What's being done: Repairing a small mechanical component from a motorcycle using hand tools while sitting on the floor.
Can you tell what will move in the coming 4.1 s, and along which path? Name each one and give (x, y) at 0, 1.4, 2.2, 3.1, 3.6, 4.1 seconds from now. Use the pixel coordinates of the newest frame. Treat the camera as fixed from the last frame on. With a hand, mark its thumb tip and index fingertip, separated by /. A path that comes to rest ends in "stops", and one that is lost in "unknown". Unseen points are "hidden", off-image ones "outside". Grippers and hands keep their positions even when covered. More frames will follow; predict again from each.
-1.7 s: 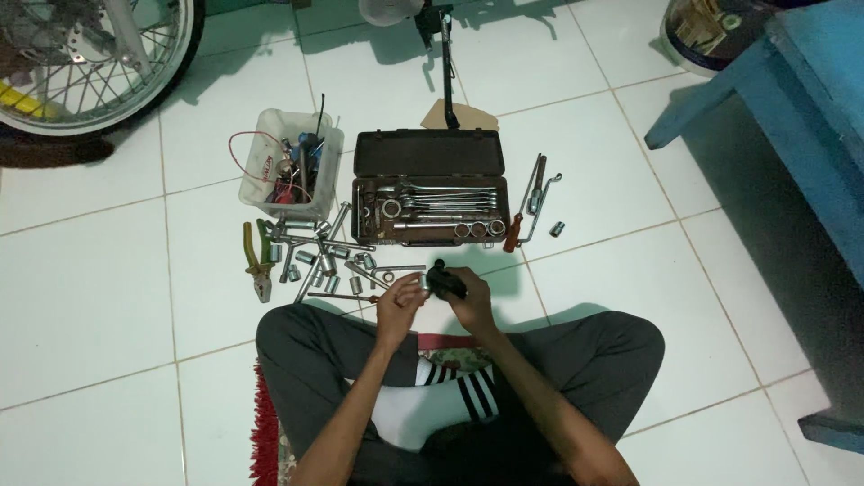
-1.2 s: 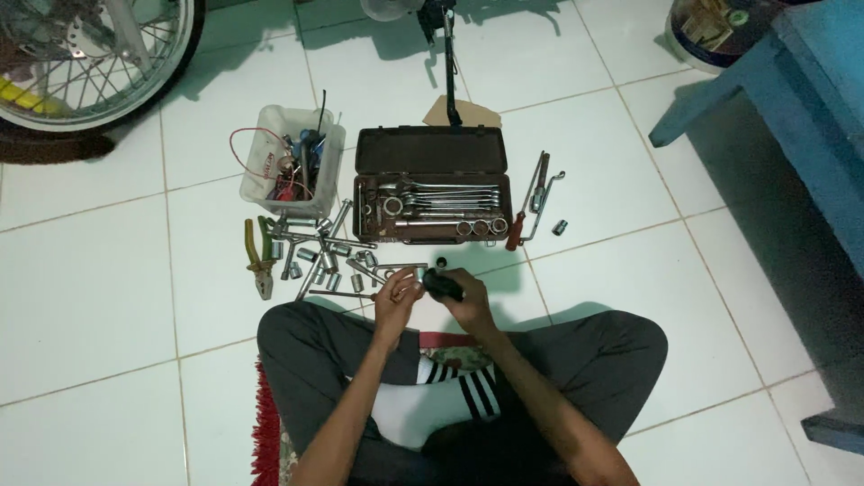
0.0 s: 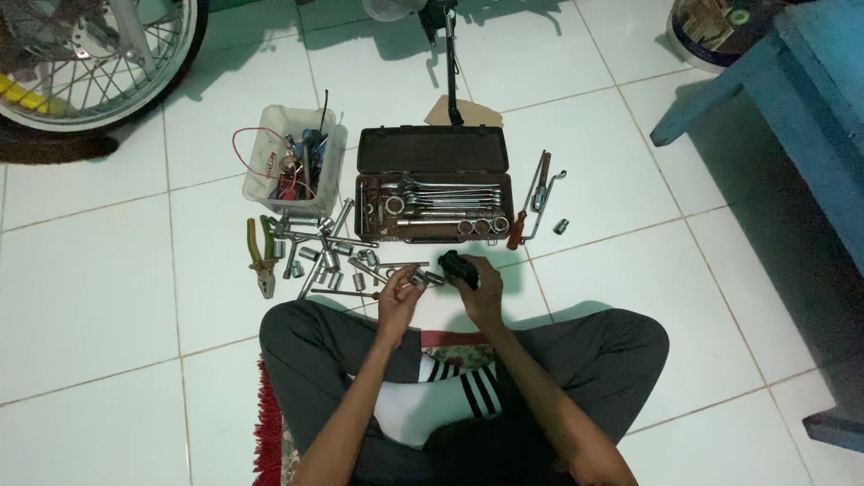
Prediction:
dark grey cloth: (459, 269) (451, 279) (443, 286) (449, 279) (447, 278) (455, 272)
right hand: (456, 274)/(460, 256) (451, 283)/(449, 262) (441, 294)/(439, 277) (443, 284)/(446, 268) (443, 281)/(444, 266) (451, 279)/(453, 261)

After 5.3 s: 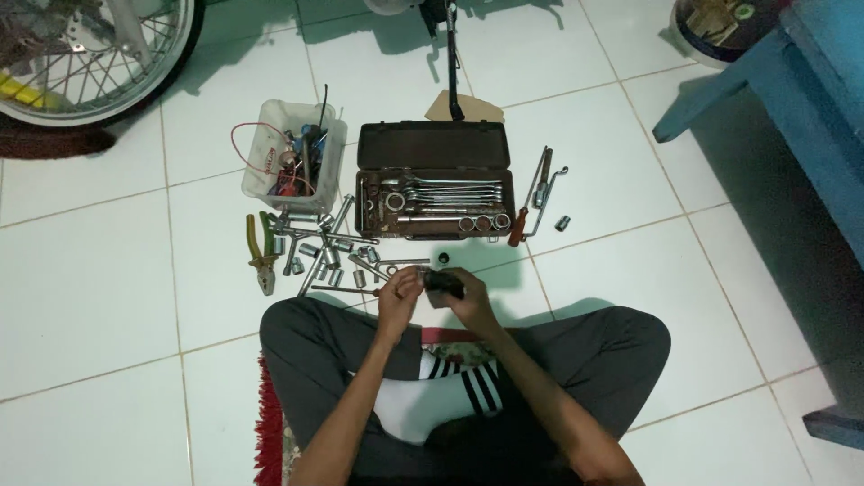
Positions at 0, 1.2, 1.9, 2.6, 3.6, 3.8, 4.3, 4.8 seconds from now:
dark grey cloth: (443, 285) (444, 283) (453, 275) (458, 271) (483, 308) stops
chrome socket: (423, 273) (421, 274) (428, 279) (417, 273) (480, 240) (492, 218) (491, 216) (481, 219)
left hand: (421, 282)/(416, 268) (423, 283)/(417, 268) (436, 292)/(427, 274) (416, 281)/(413, 271) (486, 252)/(487, 232) (497, 227)/(500, 206) (496, 221)/(501, 209) (490, 217)/(495, 214)
right hand: (439, 291)/(439, 271) (444, 291)/(442, 271) (447, 281)/(450, 266) (459, 274)/(460, 259) (482, 238)/(483, 231) (502, 220)/(494, 209) (513, 208)/(510, 202) (512, 215)/(516, 213)

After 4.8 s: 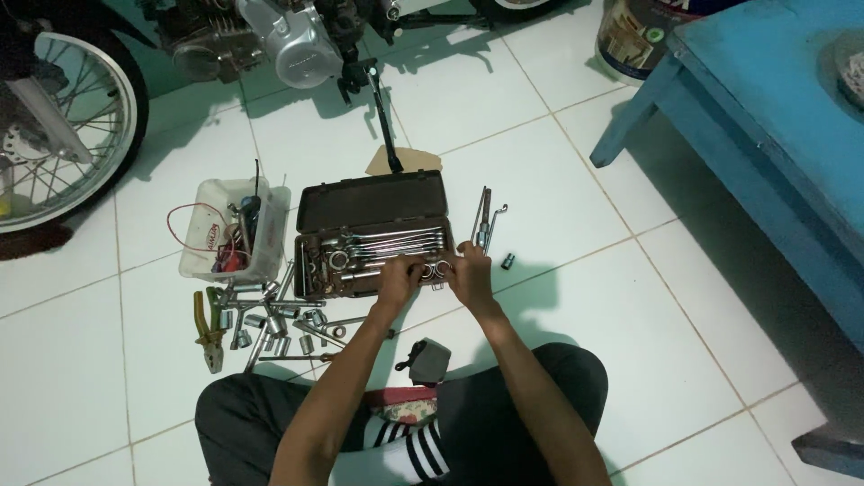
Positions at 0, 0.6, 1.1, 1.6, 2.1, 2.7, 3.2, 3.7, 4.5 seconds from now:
chrome socket: (416, 271) (414, 273) (401, 277) (397, 276) (396, 276) (396, 276) (403, 273) stops
left hand: (425, 268)/(429, 264) (423, 268)/(426, 263) (402, 269)/(408, 264) (401, 271)/(408, 264) (401, 269)/(409, 266) (399, 271)/(406, 268) (410, 272)/(406, 271) (412, 273)/(401, 276) (345, 325)/(342, 337)
right hand: (443, 265)/(447, 263) (445, 266)/(446, 262) (445, 267)/(447, 263) (438, 268)/(441, 265) (424, 267)/(429, 262) (427, 265)/(430, 262) (444, 261)/(445, 258) (444, 261)/(443, 258) (420, 308)/(420, 308)

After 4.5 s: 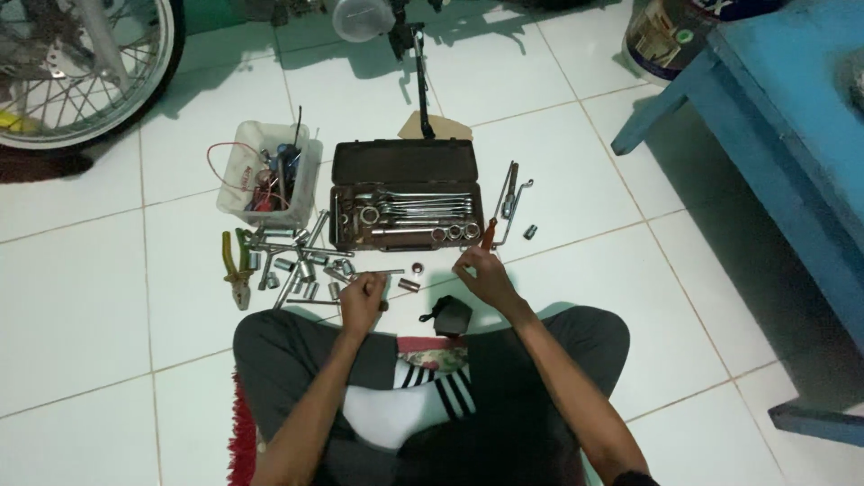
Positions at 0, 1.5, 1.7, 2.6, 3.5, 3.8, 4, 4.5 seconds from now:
dark grey cloth: (451, 316) (373, 281) (372, 287) (409, 277) (423, 280) (423, 272) (415, 272) (437, 281)
left hand: (381, 276)/(376, 287) (374, 285)/(357, 273) (375, 290)/(355, 276) (392, 287)/(372, 265) (416, 278)/(421, 260) (396, 267)/(396, 251) (385, 264)/(383, 249) (429, 266)/(423, 246)
right hand: (456, 265)/(456, 265) (386, 280)/(384, 256) (377, 286)/(383, 272) (436, 275)/(437, 252) (434, 269)/(433, 266) (448, 265)/(441, 260) (450, 266)/(439, 258) (431, 257)/(432, 249)

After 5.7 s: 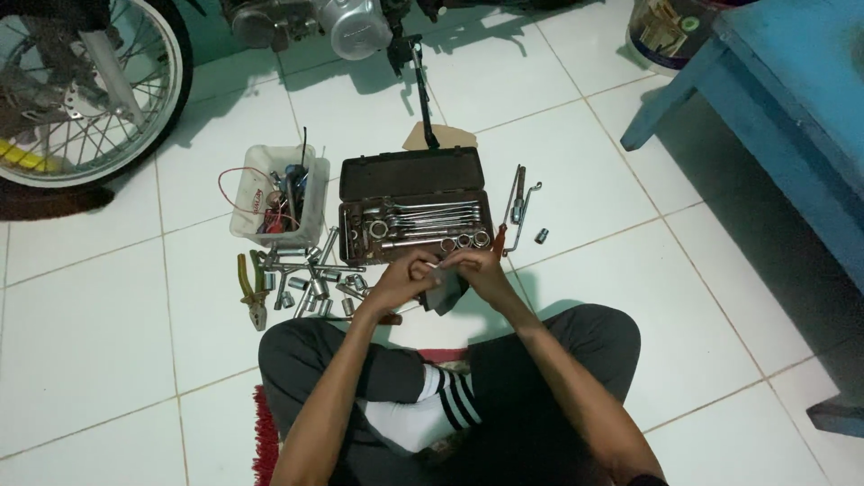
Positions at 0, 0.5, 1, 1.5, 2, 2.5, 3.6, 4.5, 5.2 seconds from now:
dark grey cloth: (444, 286) (443, 263) (463, 251) (493, 239) (432, 285) (433, 281) (431, 287) (433, 277) (435, 281)
chrome socket: hidden hidden (430, 278) (430, 272) (406, 275) (413, 277) (409, 275) (412, 276) (416, 278)
left hand: (437, 287)/(439, 263) (433, 271)/(430, 250) (429, 296)/(423, 272) (431, 279)/(424, 264) (407, 276)/(402, 267) (412, 279)/(409, 273) (405, 281)/(405, 274) (415, 286)/(409, 269) (421, 292)/(416, 272)
right hand: (452, 265)/(442, 262) (445, 269)/(446, 250) (466, 256)/(470, 241) (502, 240)/(507, 238) (434, 289)/(430, 270) (430, 293)/(432, 269) (433, 292)/(426, 281) (439, 283)/(434, 267) (431, 286)/(433, 270)

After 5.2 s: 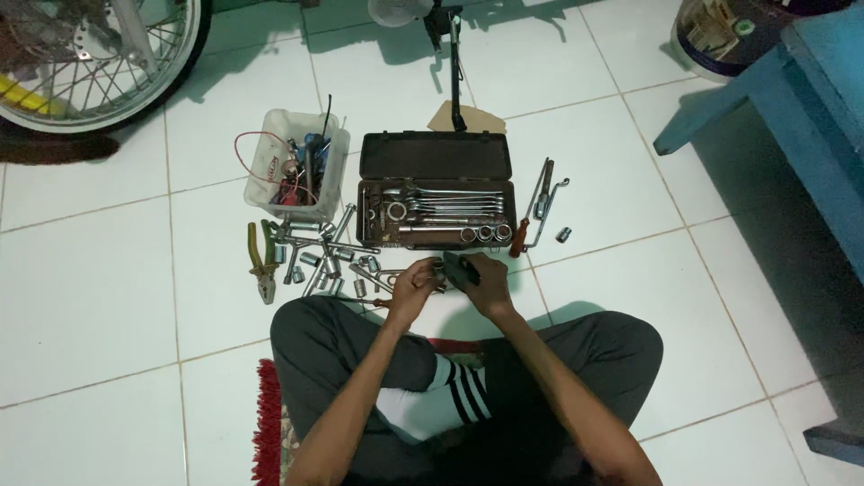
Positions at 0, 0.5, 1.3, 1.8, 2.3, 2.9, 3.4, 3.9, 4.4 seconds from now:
right hand: (453, 275)/(458, 259) (457, 277)/(460, 262) (454, 274)/(454, 259) (472, 274)/(457, 265) (456, 279)/(455, 258) (457, 282)/(455, 263) (461, 275)/(460, 257) stops

